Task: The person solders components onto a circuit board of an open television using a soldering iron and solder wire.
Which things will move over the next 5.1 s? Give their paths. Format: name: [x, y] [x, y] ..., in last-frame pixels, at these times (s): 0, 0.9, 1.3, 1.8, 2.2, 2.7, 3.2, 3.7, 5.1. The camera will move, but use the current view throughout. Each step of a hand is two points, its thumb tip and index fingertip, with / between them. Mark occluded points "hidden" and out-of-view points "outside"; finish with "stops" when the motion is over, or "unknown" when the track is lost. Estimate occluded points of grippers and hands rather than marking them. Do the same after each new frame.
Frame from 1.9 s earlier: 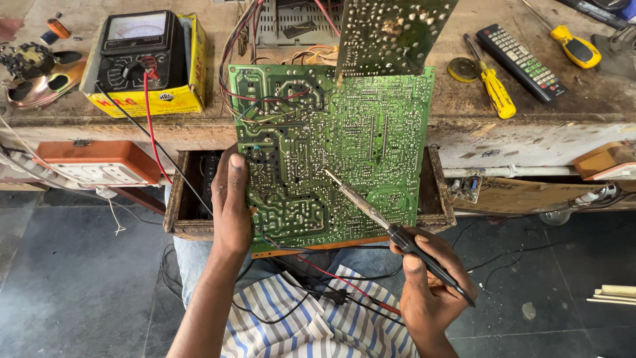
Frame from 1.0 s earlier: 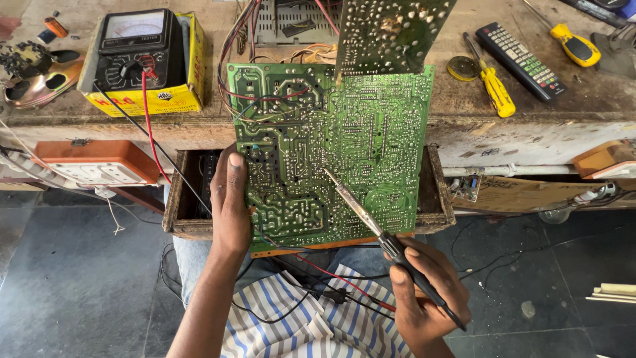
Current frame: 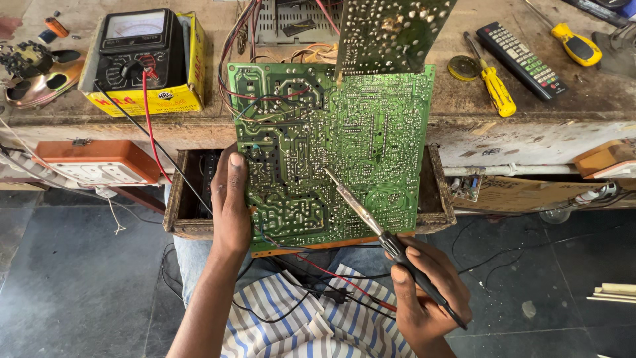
soldering iron with black handle: [390, 244] [392, 241] [393, 237] [394, 230] [395, 229] [395, 230] [396, 231] [394, 236] [373, 252]
right hand: [398, 267]/[410, 247] [399, 265]/[412, 247] [404, 261]/[415, 240] [407, 253]/[415, 231] [407, 253]/[415, 233] [408, 254]/[416, 232] [408, 256]/[419, 235] [403, 261]/[415, 241] [372, 277]/[389, 258]

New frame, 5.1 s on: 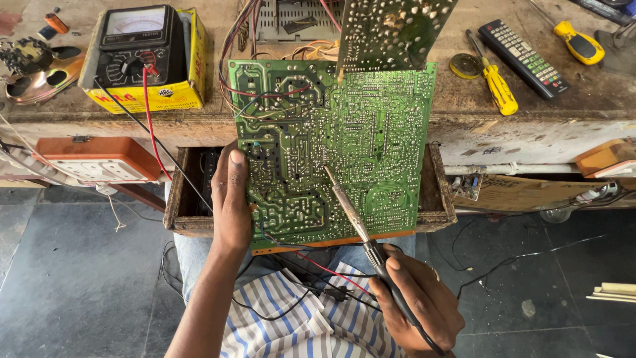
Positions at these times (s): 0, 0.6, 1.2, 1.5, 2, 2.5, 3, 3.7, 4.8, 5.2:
soldering iron with black handle: [374, 252] [390, 244] [390, 244] [397, 243] [396, 243] [397, 241] [409, 225] [403, 230] [405, 229] [413, 225]
right hand: [372, 277]/[389, 257] [397, 265]/[413, 247] [397, 267]/[413, 248] [404, 267]/[420, 248] [402, 266]/[419, 247] [403, 264]/[417, 246] [418, 252]/[430, 229] [413, 254]/[425, 231] [413, 254]/[430, 232] [420, 248]/[435, 225]

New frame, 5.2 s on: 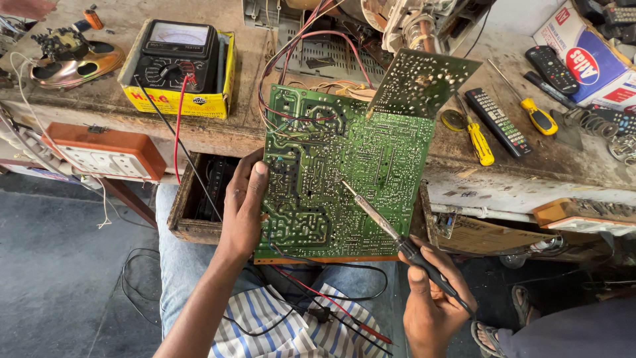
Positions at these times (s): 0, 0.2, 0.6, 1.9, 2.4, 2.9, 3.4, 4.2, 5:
soldering iron with black handle: [407, 248] [408, 245] [408, 239] [412, 240] [411, 239] [411, 240] [418, 240] stops
right hand: [414, 268]/[426, 249] [414, 268]/[426, 247] [419, 262]/[427, 241] [421, 262]/[432, 241] [421, 262]/[431, 242] [421, 263]/[431, 242] [426, 262]/[437, 242] [426, 265]/[440, 243] [426, 267]/[438, 247]

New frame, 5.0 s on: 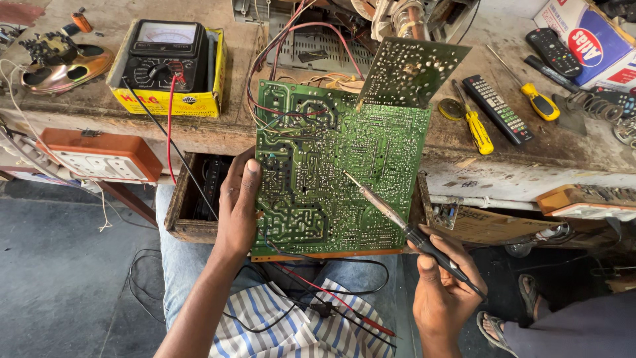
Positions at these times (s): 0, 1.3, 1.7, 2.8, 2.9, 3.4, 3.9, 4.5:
soldering iron with black handle: [415, 235] [412, 235] [412, 235] [418, 237] [416, 237] [412, 237] [422, 241] [443, 240]
left hand: [253, 164]/[266, 147] [253, 163]/[267, 147] [253, 163]/[267, 147] [252, 162]/[267, 147] [252, 163]/[267, 147] [253, 164]/[268, 148] [253, 165]/[262, 147] [188, 228]/[176, 191]
right hand: [422, 259]/[435, 238] [424, 256]/[432, 236] [425, 256]/[432, 237] [430, 258]/[438, 238] [429, 257]/[437, 238] [425, 256]/[432, 237] [435, 263]/[443, 244] [457, 263]/[461, 248]

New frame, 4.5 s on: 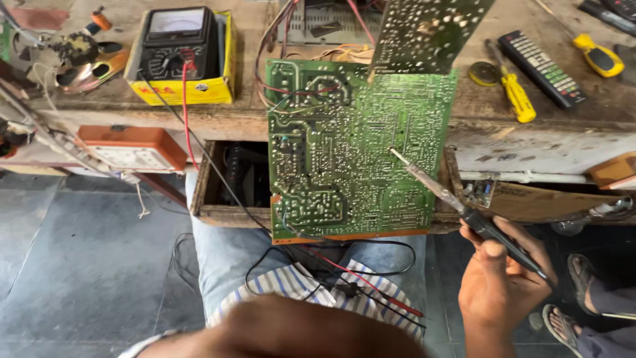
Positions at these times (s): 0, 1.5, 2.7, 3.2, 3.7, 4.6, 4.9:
soldering iron with black handle: [474, 220] [439, 226] [402, 247] [397, 247] [394, 248] [402, 244] [400, 244]
left hand: [182, 217]/[171, 178] [260, 192]/[260, 183] [263, 194]/[264, 190] stops
right hand: [490, 246]/[495, 229] [450, 249]/[462, 231] [406, 274]/[420, 257] [399, 272]/[414, 257] [397, 273]/[412, 257] [407, 269]/[421, 252] [406, 270]/[420, 254]

